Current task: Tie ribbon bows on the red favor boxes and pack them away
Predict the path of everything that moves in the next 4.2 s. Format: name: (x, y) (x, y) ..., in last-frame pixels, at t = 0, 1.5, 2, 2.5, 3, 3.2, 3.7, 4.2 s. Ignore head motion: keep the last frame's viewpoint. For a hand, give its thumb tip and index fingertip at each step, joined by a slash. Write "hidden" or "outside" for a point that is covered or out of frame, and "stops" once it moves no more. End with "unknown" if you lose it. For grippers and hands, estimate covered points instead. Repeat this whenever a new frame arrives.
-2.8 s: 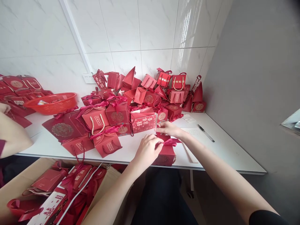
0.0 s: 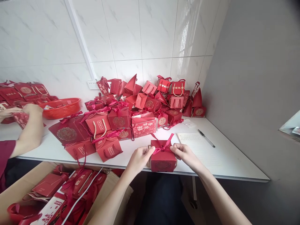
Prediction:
right hand: (169, 146)/(177, 154) (175, 148)/(179, 156) (163, 140)/(166, 144) (158, 139)/(160, 142) (157, 139)/(159, 142) (160, 137)/(162, 142) (175, 140)/(179, 148) (164, 141)/(168, 145)

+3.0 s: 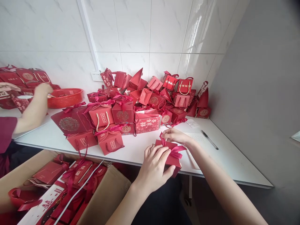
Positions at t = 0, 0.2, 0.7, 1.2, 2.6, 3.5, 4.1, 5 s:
red favor box with satin ribbon: (169, 157) (169, 157) (170, 157) (169, 157) (170, 157) (170, 158) (169, 157) (164, 152)
left hand: (173, 165)/(173, 151) (173, 164)/(173, 150) (173, 164)/(174, 151) (172, 164)/(173, 153) (173, 162)/(172, 149) (172, 163)/(172, 151) (172, 165)/(171, 151) (154, 141)/(158, 139)
right hand: (160, 137)/(162, 140) (164, 135)/(165, 140) (180, 140)/(184, 148) (168, 139)/(171, 143) (170, 134)/(173, 140) (158, 136)/(162, 140) (165, 139)/(167, 143) (168, 167)/(167, 172)

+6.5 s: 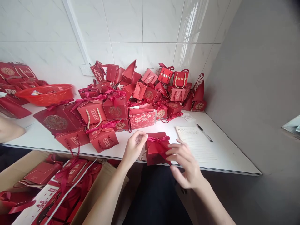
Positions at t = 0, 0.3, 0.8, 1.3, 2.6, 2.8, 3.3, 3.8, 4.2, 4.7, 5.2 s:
red favor box with satin ribbon: (157, 148) (157, 148) (156, 150) (157, 152) (154, 150) (156, 151) (156, 150) (158, 149) (157, 150) (161, 148) (174, 160)
left hand: (147, 136)/(146, 138) (147, 136)/(145, 136) (145, 137)/(147, 139) (152, 136)/(151, 140) (147, 138)/(142, 148) (145, 135)/(142, 146) (146, 138)/(140, 148) (147, 140)/(144, 148) (146, 139)/(143, 147) (156, 151)/(155, 153) (184, 189)/(194, 198)
right hand: (172, 164)/(168, 162) (159, 136)/(158, 139) (158, 150)/(151, 138) (160, 151)/(152, 137) (157, 154)/(152, 137) (168, 142)/(169, 132) (164, 137)/(169, 147) (167, 136)/(170, 144) (170, 139)/(169, 140) (162, 163)/(178, 132) (174, 178)/(211, 143)

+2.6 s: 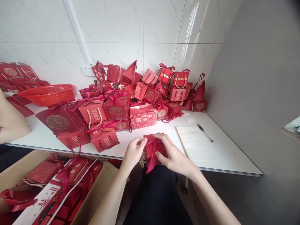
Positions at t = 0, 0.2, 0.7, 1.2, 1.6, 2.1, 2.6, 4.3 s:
red favor box with satin ribbon: (154, 151) (157, 151) (157, 150) (158, 149) (158, 150) (162, 148) (175, 160) (174, 159)
left hand: (148, 139)/(143, 148) (146, 135)/(143, 146) (147, 138)/(141, 148) (148, 140)/(144, 149) (147, 139)/(144, 148) (156, 151)/(156, 153) (184, 189)/(194, 198) (185, 191)/(195, 197)
right hand: (158, 154)/(153, 138) (169, 143)/(170, 132) (165, 138)/(170, 147) (167, 136)/(171, 144) (171, 139)/(170, 140) (162, 163)/(178, 132) (175, 178)/(212, 143) (177, 174)/(212, 144)

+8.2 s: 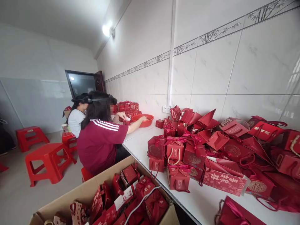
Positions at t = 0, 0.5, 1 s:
red favor box with satin ribbon: hidden (234, 219) outside

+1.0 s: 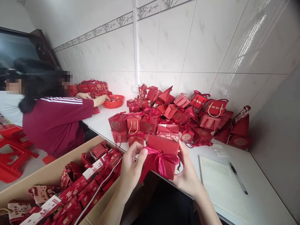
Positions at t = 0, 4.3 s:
red favor box with satin ribbon: (160, 157) (231, 128)
left hand: (146, 147)/(144, 155) (202, 115)/(201, 116)
right hand: (164, 168)/(179, 140) (225, 135)/(262, 116)

